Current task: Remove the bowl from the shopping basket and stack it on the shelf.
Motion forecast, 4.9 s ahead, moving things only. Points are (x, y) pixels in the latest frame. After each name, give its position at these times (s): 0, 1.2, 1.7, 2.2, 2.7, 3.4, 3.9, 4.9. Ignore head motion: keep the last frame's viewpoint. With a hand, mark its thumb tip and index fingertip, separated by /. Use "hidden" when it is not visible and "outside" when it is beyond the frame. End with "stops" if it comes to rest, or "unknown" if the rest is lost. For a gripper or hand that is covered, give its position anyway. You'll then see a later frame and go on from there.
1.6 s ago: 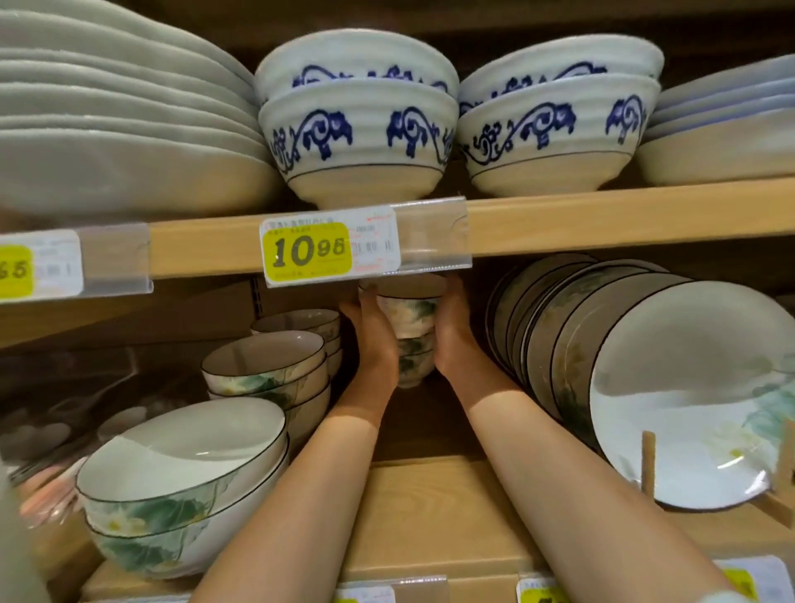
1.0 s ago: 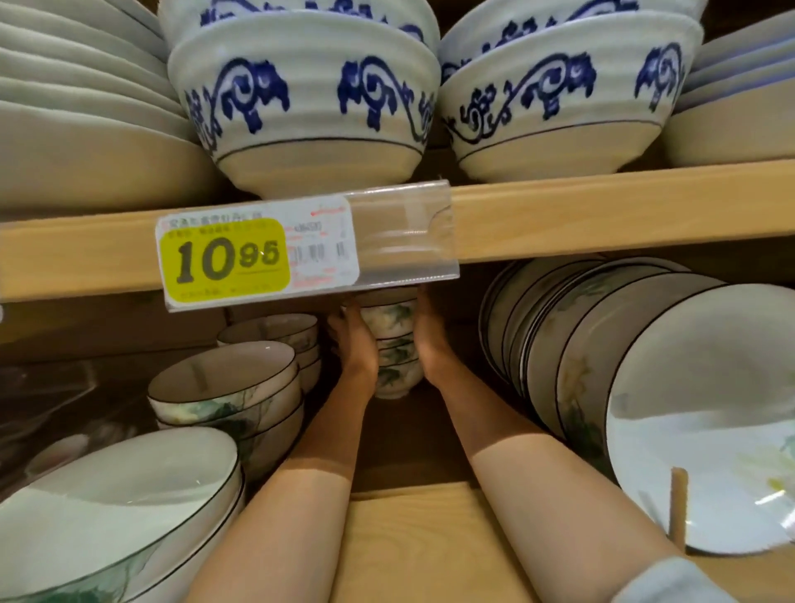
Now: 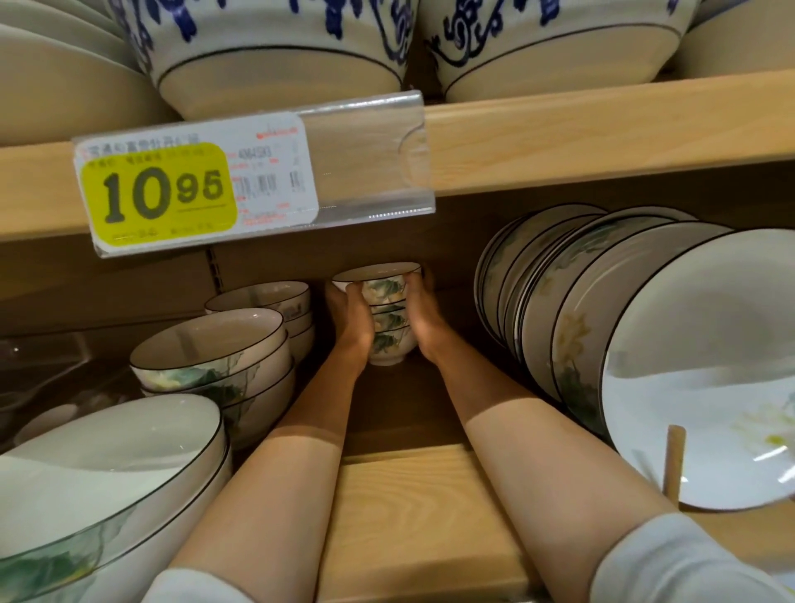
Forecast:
white bowl with green lotus pattern: (380, 282) (376, 282) (375, 301) (378, 281) stops
left hand: (349, 277)/(344, 266) (348, 281)/(321, 271) (346, 283)/(329, 274) (335, 254)/(366, 254) outside unknown
right hand: (411, 273)/(413, 264) (395, 270)/(427, 260) (390, 279)/(414, 268) (431, 261)/(404, 273) (438, 528)/(385, 565) unknown

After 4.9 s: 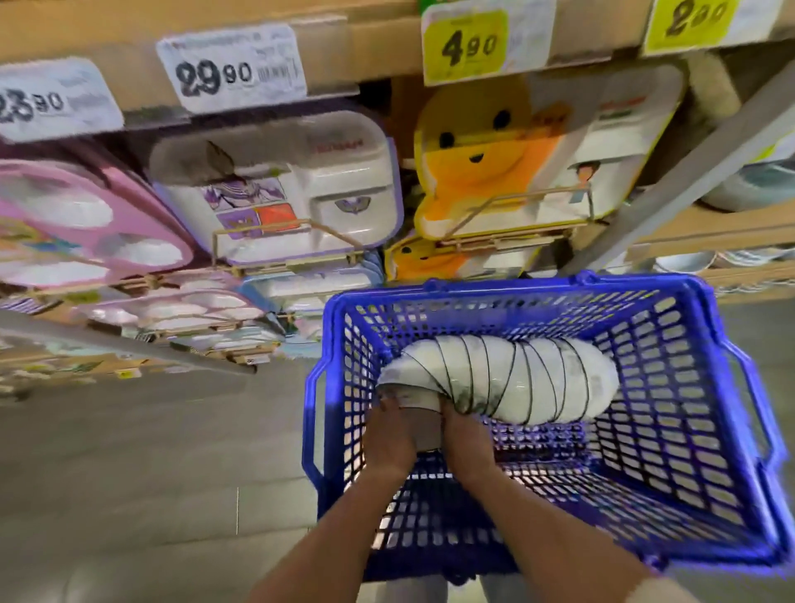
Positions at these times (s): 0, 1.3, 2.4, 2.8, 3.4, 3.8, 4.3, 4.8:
white bowl with green lotus pattern: (419, 418) (547, 348) hidden hidden hidden hidden hidden hidden
left hand: (393, 428)/(381, 390) (456, 375)/(463, 268) unknown
right hand: (452, 425)/(443, 394) (637, 258)/(601, 189) unknown

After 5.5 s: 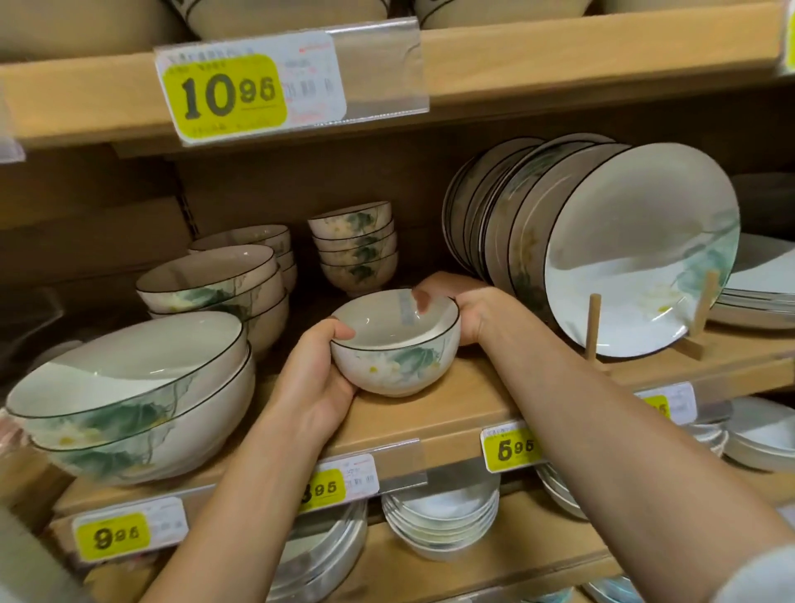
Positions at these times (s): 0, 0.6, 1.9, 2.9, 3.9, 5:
white bowl with green lotus pattern: (395, 342) (374, 264) (353, 202) (353, 207) (358, 218) (348, 205)
left hand: (355, 339)/(367, 317) (317, 232)/(348, 227) (312, 173)/(333, 180) (303, 197)/(310, 206) (308, 219)/(313, 228) outside
right hand: (413, 318)/(397, 320) (411, 213)/(403, 228) (379, 164)/(373, 178) (389, 179)/(379, 209) (398, 191)/(387, 207) (435, 545)/(382, 596)

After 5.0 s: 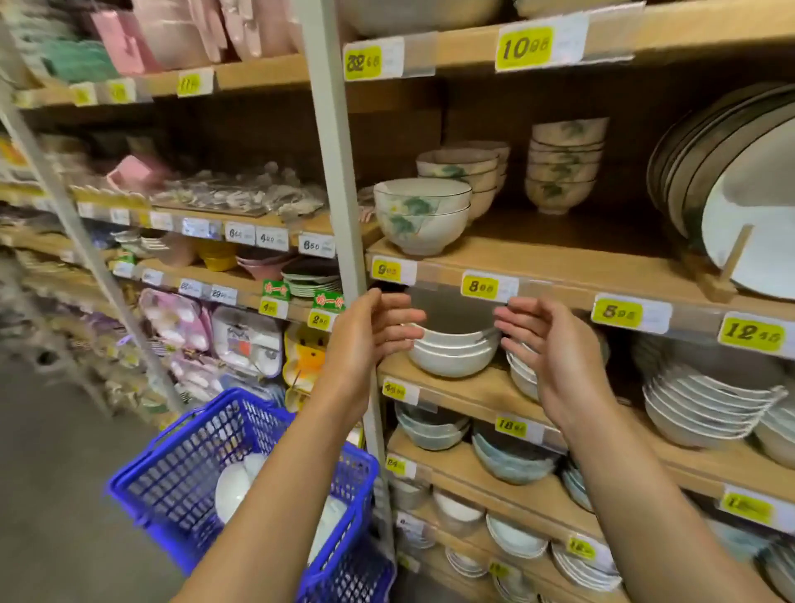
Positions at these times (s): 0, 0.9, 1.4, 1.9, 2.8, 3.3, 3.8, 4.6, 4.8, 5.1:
white bowl with green lotus pattern: (234, 491) (234, 491) (234, 491) (237, 494) (226, 437) (219, 378) (224, 387) (443, 454) (521, 385) (559, 297)
left hand: (374, 295)/(410, 305) (92, 478)/(98, 483) (189, 445)/(191, 453) (224, 483)/(231, 461) (215, 427)/(238, 413) (204, 363)/(233, 356) (189, 329)/(240, 340) (388, 389)/(442, 359) (468, 333)/(497, 306) (511, 259)/(533, 231)
right hand: (539, 299)/(506, 303) (228, 492)/(217, 500) (236, 505)/(228, 507) (245, 522)/(250, 530) (228, 459)/(220, 482) (233, 361)/(250, 355) (252, 384)/(255, 374) (528, 468)/(508, 452) (610, 381)/(609, 355) (625, 282)/(628, 260)

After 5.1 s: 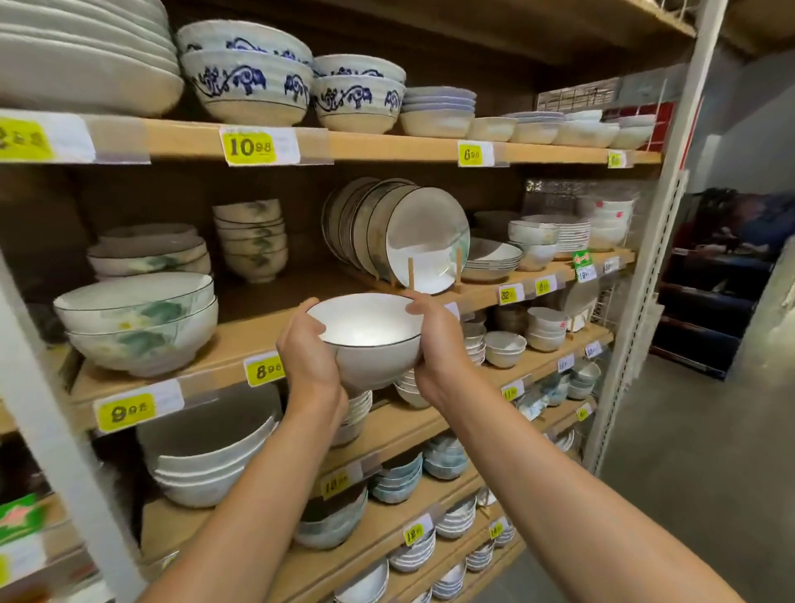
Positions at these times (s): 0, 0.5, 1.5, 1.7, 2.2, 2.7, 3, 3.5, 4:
white bowl with green lotus pattern: (368, 339) (308, 300) (299, 292) (302, 293) (301, 293) (301, 293) (303, 288) (277, 274) (273, 275)
left hand: (321, 325)/(324, 296) (271, 285)/(267, 272) (286, 287)/(245, 281) (277, 298)/(267, 283) (286, 296)/(267, 286) (276, 289)/(271, 280) (282, 285)/(274, 284) (248, 255)/(261, 257) (241, 258)/(238, 264)
right hand: (406, 310)/(401, 295) (332, 279)/(324, 266) (319, 275)/(302, 264) (328, 278)/(308, 263) (330, 280)/(316, 269) (327, 284)/(312, 276) (325, 265)/(318, 273) (300, 244)/(302, 256) (293, 246)/(303, 253)

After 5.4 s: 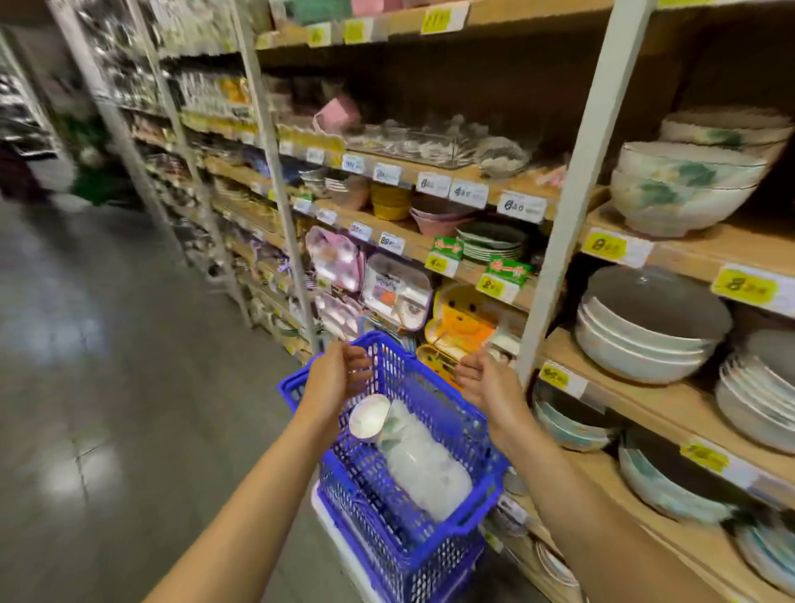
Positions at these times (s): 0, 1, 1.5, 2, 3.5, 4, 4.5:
white bowl with green lotus pattern: (369, 416) (369, 416) (373, 419) (368, 422) (429, 271) (588, 347) outside
left hand: (346, 348)/(368, 354) (354, 366)/(351, 375) (375, 404)/(380, 403) (379, 404)/(377, 403) (411, 250)/(441, 240) (546, 311)/(603, 292) (789, 347)/outside
right hand: (476, 357)/(456, 362) (383, 413)/(374, 415) (360, 434)/(360, 430) (365, 433)/(368, 440) (460, 259)/(466, 258) (674, 351)/(637, 332) outside

